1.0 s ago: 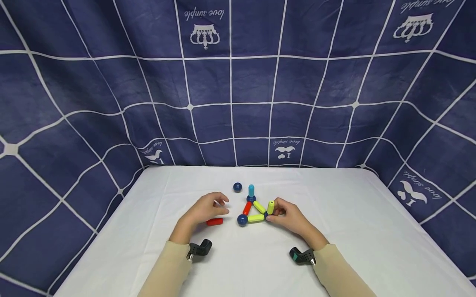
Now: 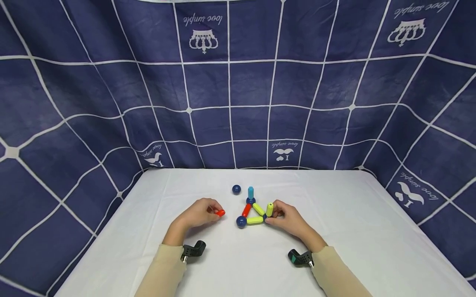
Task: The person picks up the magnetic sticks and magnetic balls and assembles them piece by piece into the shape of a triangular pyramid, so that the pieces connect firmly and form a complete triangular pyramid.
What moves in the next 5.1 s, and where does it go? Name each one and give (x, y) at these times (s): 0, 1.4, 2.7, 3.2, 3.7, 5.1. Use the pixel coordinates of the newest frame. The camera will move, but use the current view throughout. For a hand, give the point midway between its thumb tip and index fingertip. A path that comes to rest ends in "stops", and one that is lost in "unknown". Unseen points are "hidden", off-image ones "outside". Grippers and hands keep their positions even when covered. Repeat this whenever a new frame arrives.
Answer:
red magnetic stick: (219, 212) (239, 209) (245, 211) (246, 209) stops
left hand: (217, 219) (237, 212) (243, 214) stops

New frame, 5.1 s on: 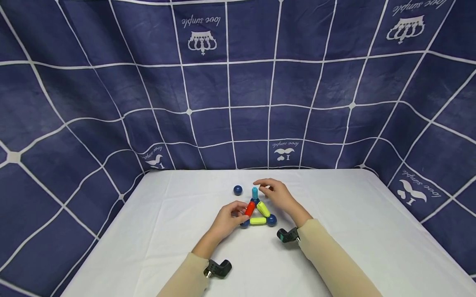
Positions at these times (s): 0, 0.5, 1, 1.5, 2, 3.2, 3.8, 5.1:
left hand: (246, 214) (246, 214) (246, 214) (246, 214) (246, 214) (237, 200) (235, 190) (234, 194)
right hand: (255, 188) (251, 189) (251, 195) (253, 198) (256, 197) (265, 220) stops

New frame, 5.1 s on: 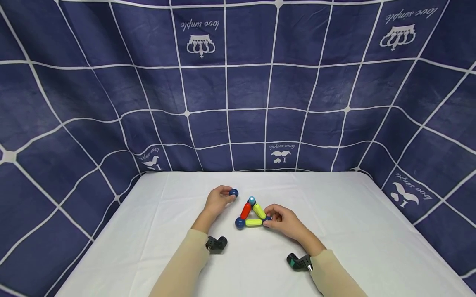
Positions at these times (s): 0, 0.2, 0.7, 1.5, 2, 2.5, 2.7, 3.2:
dark blue magnetic ball: (234, 194) (235, 193) (246, 192) (251, 199) stops
left hand: (231, 195) (232, 194) (243, 194) (249, 200) (250, 202) stops

